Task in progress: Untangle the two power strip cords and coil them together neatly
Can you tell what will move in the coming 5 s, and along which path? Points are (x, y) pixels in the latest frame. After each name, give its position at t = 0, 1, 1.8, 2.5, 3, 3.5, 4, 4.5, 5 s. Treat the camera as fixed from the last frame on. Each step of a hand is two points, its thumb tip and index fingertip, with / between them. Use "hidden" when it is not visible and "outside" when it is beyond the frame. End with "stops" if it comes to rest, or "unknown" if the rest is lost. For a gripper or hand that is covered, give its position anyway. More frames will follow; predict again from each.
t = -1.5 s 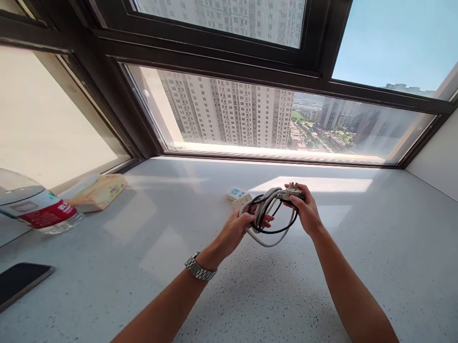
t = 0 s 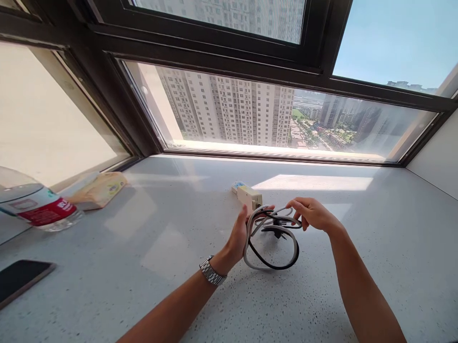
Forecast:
white power strip with grey cord: (240, 189) (244, 192) stops
cream-yellow power strip with black cord: (250, 198) (260, 216) (275, 226) (275, 230) (272, 223) (273, 217) (272, 218) (272, 219) (274, 216)
left hand: (250, 203)/(273, 211) (236, 208)/(232, 225) (206, 223)/(206, 238) (207, 226)/(205, 244) (223, 222)/(204, 240) unknown
right hand: (289, 204)/(286, 212) (277, 218)/(282, 219) (297, 231)/(300, 243) (310, 228)/(307, 239) (315, 218)/(318, 239) (332, 213)/(325, 230) (310, 218)/(310, 216) (313, 217)/(310, 217) (316, 218)/(319, 233)

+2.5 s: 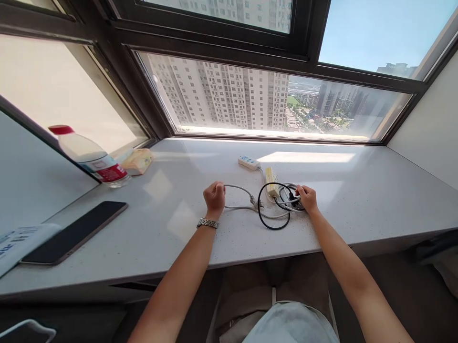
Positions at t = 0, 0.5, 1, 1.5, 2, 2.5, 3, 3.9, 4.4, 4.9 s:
cream-yellow power strip with black cord: (271, 183) (269, 179) (270, 176) (269, 179) (269, 179) (271, 173) (272, 177) (273, 173) (282, 193) (272, 207)
left hand: (222, 182)/(222, 194) (233, 180)/(220, 192) unknown
right hand: (298, 185)/(296, 194) (302, 179)/(305, 194) (315, 175)/(310, 188) (299, 181)/(299, 180) (301, 179)/(299, 181) (303, 180)/(305, 190) (307, 182)/(307, 190) (312, 175)/(306, 187) (311, 172)/(300, 185) (297, 184)/(306, 196)

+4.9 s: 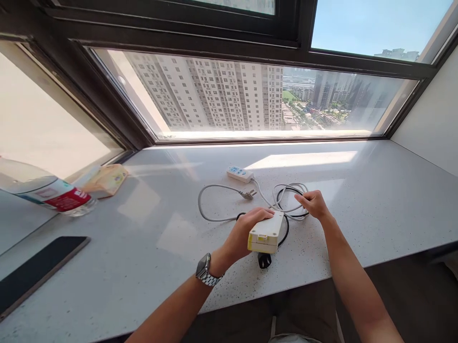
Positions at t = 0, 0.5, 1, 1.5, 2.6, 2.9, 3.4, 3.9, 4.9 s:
white power strip with grey cord: (240, 174) (237, 173) (243, 173) (248, 193) (238, 171) (228, 172) (198, 185) (206, 192) (213, 194)
cream-yellow power strip with black cord: (266, 232) (278, 249) (279, 255) (285, 250) (296, 219) (310, 204) (318, 196) (321, 195) (326, 196)
left hand: (272, 233)/(273, 222) (268, 230)/(282, 225) (280, 191)/(282, 171) (295, 155)/(297, 156) (200, 74)/(192, 83) (144, 78)/(143, 86) (199, 102)/(185, 118) (275, 182)/(273, 178) (292, 196)/(293, 194)
right hand: (295, 194)/(307, 208) (292, 210)/(292, 214) (297, 195)/(294, 199) (316, 184)/(314, 183) (334, 182)/(327, 194) (356, 190)/(348, 198) (354, 186)/(352, 187) (295, 197)/(294, 191) (292, 197)/(298, 196)

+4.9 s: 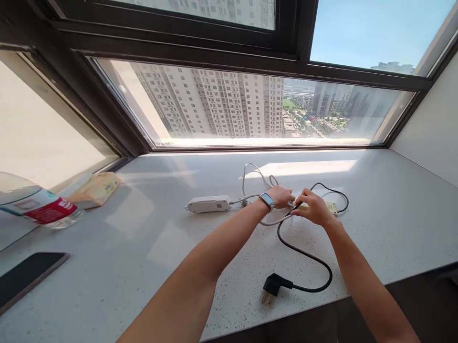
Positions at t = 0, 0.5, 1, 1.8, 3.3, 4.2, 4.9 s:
white power strip with grey cord: (209, 204) (215, 199) (215, 224) (223, 212) (236, 211) (228, 215) (228, 215)
cream-yellow power strip with black cord: (326, 208) (317, 206) (316, 206) (315, 200) (358, 199) (353, 197) (347, 202)
left hand: (291, 206)/(292, 204) (268, 175)/(268, 172) (231, 136)/(227, 133) (231, 121)/(224, 119) (189, 155)/(194, 160) (220, 164)/(223, 162) (253, 160)/(254, 164)
right hand: (291, 209)/(297, 207) (337, 190)/(348, 202) (346, 202)/(351, 209) (306, 217)/(308, 205) (329, 216)/(332, 231) (300, 191)/(305, 196) (304, 201)/(309, 207)

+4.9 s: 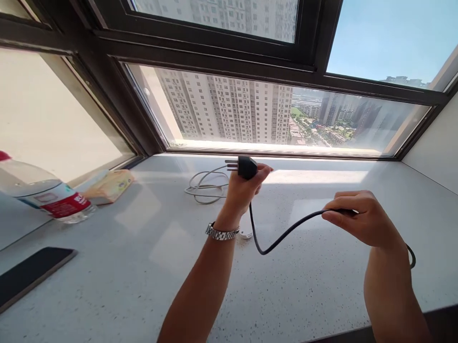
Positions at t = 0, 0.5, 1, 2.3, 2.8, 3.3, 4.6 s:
white power strip with grey cord: (244, 229) (244, 229) (244, 229) (244, 229) (244, 229) (244, 229) (245, 219)
cream-yellow power strip with black cord: (369, 218) (367, 215) (328, 205) (277, 229) (303, 238) (302, 233) (350, 209)
left hand: (270, 167)/(270, 171) (279, 169)/(282, 182) (160, 138)/(168, 169) (245, 152)/(251, 176) (241, 155)/(263, 167) (271, 168)/(278, 172) (248, 197)/(243, 195)
right hand: (324, 215)/(327, 221) (293, 204)/(300, 213) (314, 187)/(318, 209) (287, 204)/(269, 212) (299, 209)/(275, 222) (291, 195)/(279, 192) (278, 216)/(292, 228)

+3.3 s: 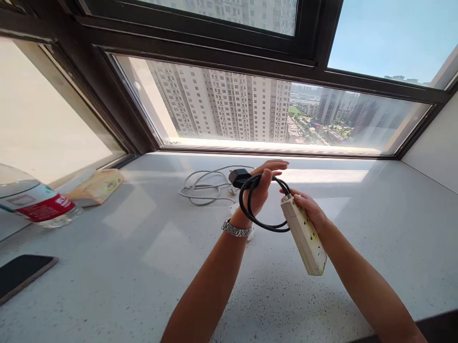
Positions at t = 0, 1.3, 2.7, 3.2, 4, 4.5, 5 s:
white power strip with grey cord: (247, 229) (244, 220) (308, 201) (310, 201) (337, 205) (320, 215) (333, 208)
cream-yellow power strip with black cord: (304, 235) (355, 210) stops
left hand: (272, 168)/(279, 172) (247, 198)/(241, 195) (210, 136)/(230, 134) unknown
right hand: (292, 196)/(279, 192) (278, 217)/(293, 229) (247, 210)/(249, 212) (281, 192)/(290, 197) (283, 201)/(312, 214) (303, 171)/(301, 178) (310, 172)/(284, 160)

